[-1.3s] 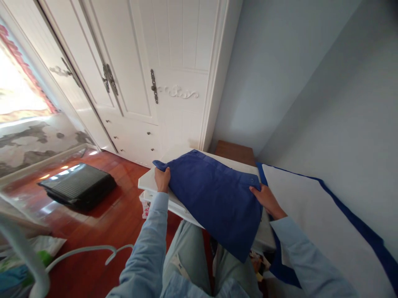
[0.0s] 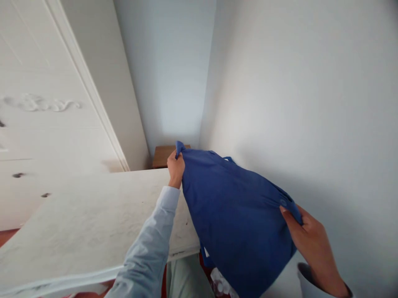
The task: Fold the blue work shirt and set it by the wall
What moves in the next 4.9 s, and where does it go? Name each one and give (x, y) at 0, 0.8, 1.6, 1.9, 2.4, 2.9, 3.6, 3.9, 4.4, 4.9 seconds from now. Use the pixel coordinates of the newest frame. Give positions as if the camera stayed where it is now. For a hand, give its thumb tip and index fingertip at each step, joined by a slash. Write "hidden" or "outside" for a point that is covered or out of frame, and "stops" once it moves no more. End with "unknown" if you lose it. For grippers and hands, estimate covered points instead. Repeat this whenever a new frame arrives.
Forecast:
blue work shirt: (236, 214) (226, 202) (225, 202) (227, 199) (226, 201) (227, 200) (225, 202) stops
left hand: (180, 153)/(183, 151) (194, 157)/(194, 156) (196, 172)/(193, 175) (203, 194)/(201, 196) (215, 237)/(202, 224) (210, 225)/(203, 209) (213, 227)/(211, 210) (213, 226)/(209, 208) (213, 227)/(209, 208) (213, 230)/(209, 208)
right hand: (281, 207)/(277, 201) (262, 213)/(262, 217) (243, 231)/(240, 222) (237, 228)/(240, 217) (247, 237)/(245, 233) (265, 228)/(268, 231) (268, 220)/(264, 220) (258, 217)/(259, 214) (222, 175)/(223, 170) (190, 158)/(192, 160)

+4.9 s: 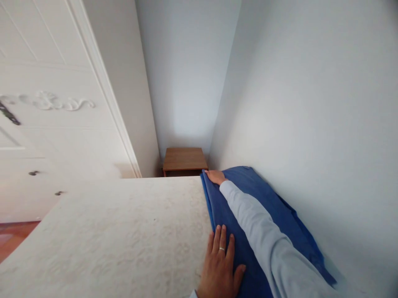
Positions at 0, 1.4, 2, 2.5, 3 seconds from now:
left hand: (241, 267)/(235, 236) (242, 263)/(234, 236) (241, 263)/(235, 237) (239, 261)/(235, 242) (230, 260)/(235, 259)
right hand: (207, 167)/(208, 167) (247, 192)/(246, 184) (278, 253)/(274, 233) (285, 274)/(285, 250) outside/(278, 288)

